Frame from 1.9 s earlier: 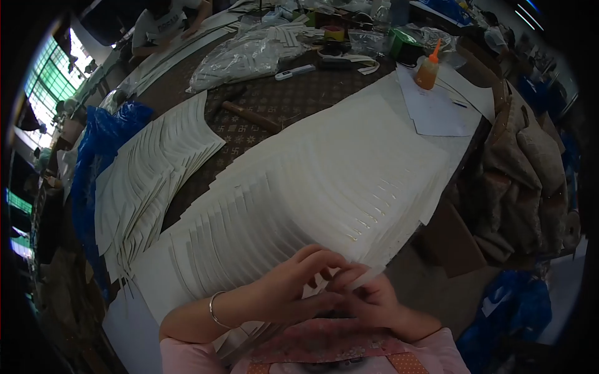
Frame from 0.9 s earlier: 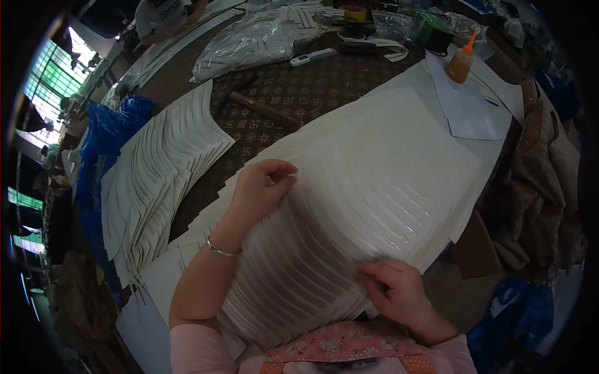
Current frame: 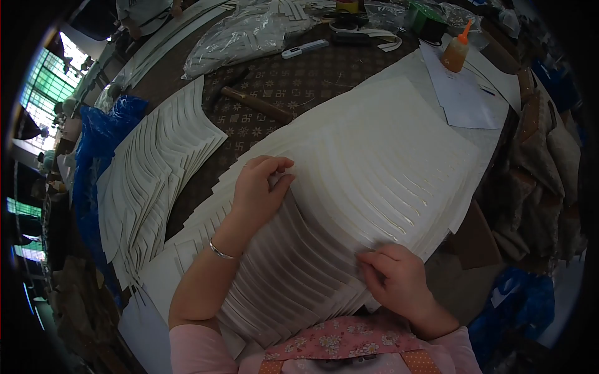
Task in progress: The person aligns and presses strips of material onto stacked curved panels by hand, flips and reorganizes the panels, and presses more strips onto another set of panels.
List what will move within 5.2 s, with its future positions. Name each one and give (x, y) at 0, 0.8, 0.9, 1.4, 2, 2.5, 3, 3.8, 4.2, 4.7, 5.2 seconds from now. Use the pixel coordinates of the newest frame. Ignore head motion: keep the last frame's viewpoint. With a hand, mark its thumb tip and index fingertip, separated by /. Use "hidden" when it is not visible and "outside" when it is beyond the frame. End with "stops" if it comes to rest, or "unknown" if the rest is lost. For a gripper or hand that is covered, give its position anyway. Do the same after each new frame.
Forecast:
thin curved white strip: (323, 223) (327, 227) (326, 227) (329, 228) (334, 233) (332, 235) (315, 231) (307, 219) (305, 213) (308, 224) (322, 228)
left hand: (290, 180)/(288, 165) (308, 224)/(297, 185) (308, 224)/(297, 185) (310, 225)/(303, 192) (319, 273)/(344, 257) (322, 277)/(348, 255) (285, 235)/(298, 211) (291, 169)/(286, 169) (294, 168)/(288, 165) (301, 201)/(291, 182) (177, 224)/(169, 216)
right hand: (367, 267)/(362, 259) (366, 270)/(362, 261) (365, 269)/(362, 260) (366, 267)/(365, 251) (367, 264)/(371, 249) (360, 300)/(359, 271) (324, 291)/(324, 252) (303, 273)/(305, 230) (298, 266)/(299, 214) (311, 285)/(310, 234) (353, 296)/(350, 263)

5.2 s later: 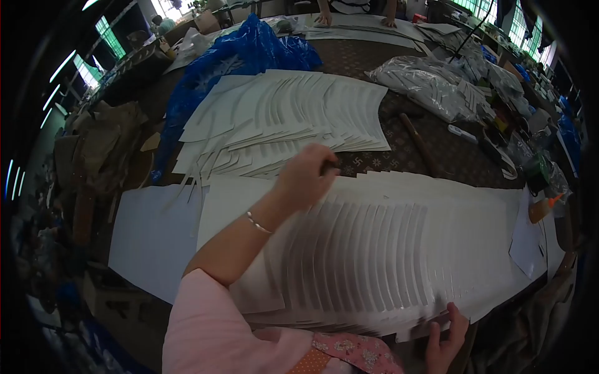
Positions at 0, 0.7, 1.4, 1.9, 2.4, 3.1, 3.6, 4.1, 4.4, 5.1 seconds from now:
thin curved white strip: hidden (280, 188) (433, 258) (433, 255) (433, 255) (432, 255) (438, 258) (439, 262) (436, 265) (429, 254)
left hand: (330, 176)/(326, 164) (268, 192)/(278, 169) (431, 236)/(434, 231) (424, 219)/(432, 207) (424, 221)/(432, 209) (423, 217)/(429, 207) (411, 270)/(428, 262) (404, 275)/(427, 267) (397, 290)/(428, 280) (420, 226)/(431, 218)
right hand: (411, 317)/(428, 292) (404, 330)/(427, 303) (430, 306)/(434, 296) (432, 298)/(435, 291) (433, 299)/(436, 293) (431, 295)/(435, 291) (432, 296)/(444, 287) (433, 308)/(448, 299) (434, 309)/(444, 301) (401, 287)/(423, 262)

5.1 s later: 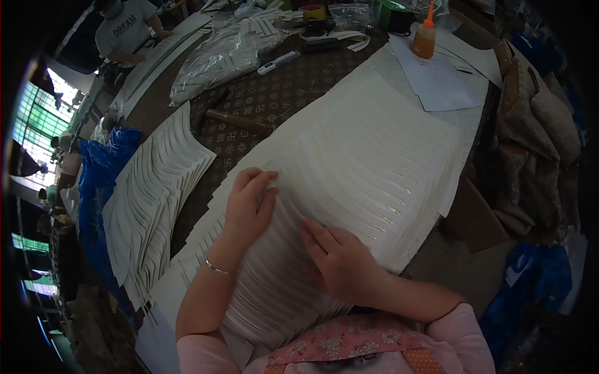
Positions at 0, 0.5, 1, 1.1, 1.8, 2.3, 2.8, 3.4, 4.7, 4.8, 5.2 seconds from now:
thin curved white strip: hidden hidden hidden hidden hidden hidden (139, 277) (324, 286) (326, 208) stops
left hand: (280, 200)/(283, 182) (279, 172)/(274, 171) (282, 170)/(277, 170) (283, 172)/(278, 170) (301, 220)/(294, 194) (160, 251)/(154, 240) (142, 283)/(140, 284) (286, 286)/(287, 288) (291, 177)/(290, 163) stops
right hand: (310, 270)/(307, 232) (302, 267)/(303, 221) (301, 265)/(302, 219) (301, 265)/(302, 219) (318, 284)/(320, 239) (393, 274)/(394, 244) (384, 281)/(382, 255) (366, 298)/(358, 281) (360, 239)/(359, 234) (360, 239)/(359, 233) (361, 238)/(364, 235)

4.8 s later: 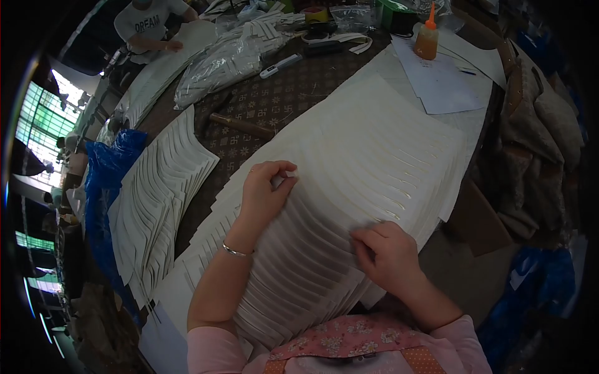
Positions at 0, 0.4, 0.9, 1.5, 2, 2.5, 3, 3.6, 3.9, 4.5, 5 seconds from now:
left hand: (292, 182)/(291, 167) (291, 182)/(292, 169) (293, 182)/(293, 170) (294, 181)/(292, 170) (286, 165)/(285, 158) (289, 162)/(289, 161) (297, 195)/(292, 185) (310, 209)/(291, 184) (311, 214)/(291, 186) (177, 237)/(168, 229) (148, 291)/(146, 288)
right hand: (358, 244)/(357, 237) (359, 243)/(362, 239) (369, 248)/(373, 235) (351, 253)/(342, 234) (313, 256)/(313, 217) (313, 256)/(313, 218) (316, 252)/(314, 218) (324, 217)/(332, 198) (355, 235)/(350, 208) (414, 244)/(421, 220) (418, 250)/(426, 230)

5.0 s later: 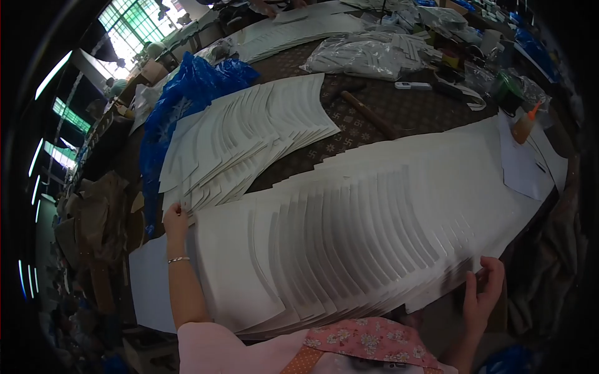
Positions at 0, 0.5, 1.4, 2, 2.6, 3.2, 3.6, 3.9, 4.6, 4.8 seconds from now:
thin curved white strip: (181, 198) (412, 284) (440, 202) (439, 202) (442, 205) (443, 207) (440, 208) (438, 206) (423, 198) (421, 198)
left hand: (186, 210)/(186, 206) (375, 275)/(381, 273) (409, 163)/(401, 162) (409, 163)/(401, 159) (409, 218)/(421, 203) (409, 234)/(426, 220) (405, 236)/(426, 221) (403, 221)/(420, 207) (409, 160)/(405, 157) (410, 159)/(406, 158)
right hand: (471, 275)/(483, 261) (423, 300)/(423, 288) (441, 248)/(444, 243) (440, 246)/(443, 242) (440, 247)/(444, 242) (444, 248)/(450, 248) (443, 249)/(449, 247) (414, 245)/(428, 218) (387, 241)/(414, 206) (384, 240)/(413, 205)

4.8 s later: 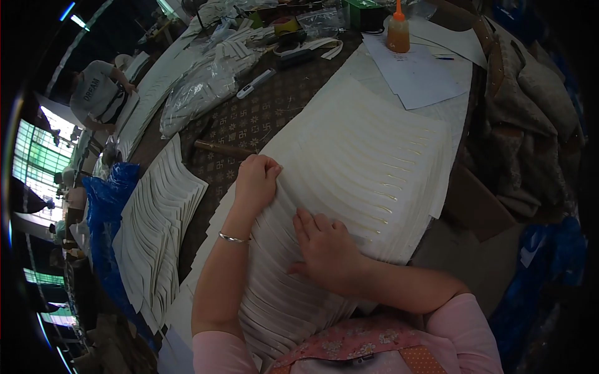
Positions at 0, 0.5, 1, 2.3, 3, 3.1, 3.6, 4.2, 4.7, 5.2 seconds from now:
left hand: (277, 168)/(274, 169) (281, 178)/(278, 171) (296, 204)/(281, 175) (284, 233)/(275, 203) (290, 265)/(285, 239) unknown
right hand: (292, 269)/(299, 218) (292, 267)/(298, 214) (312, 279)/(315, 225) (347, 328)/(346, 280) (345, 334)/(323, 296) (327, 330)/(303, 289) (348, 328)/(325, 293) (336, 320)/(329, 269) (273, 309)/(253, 263) (306, 331)/(282, 284)

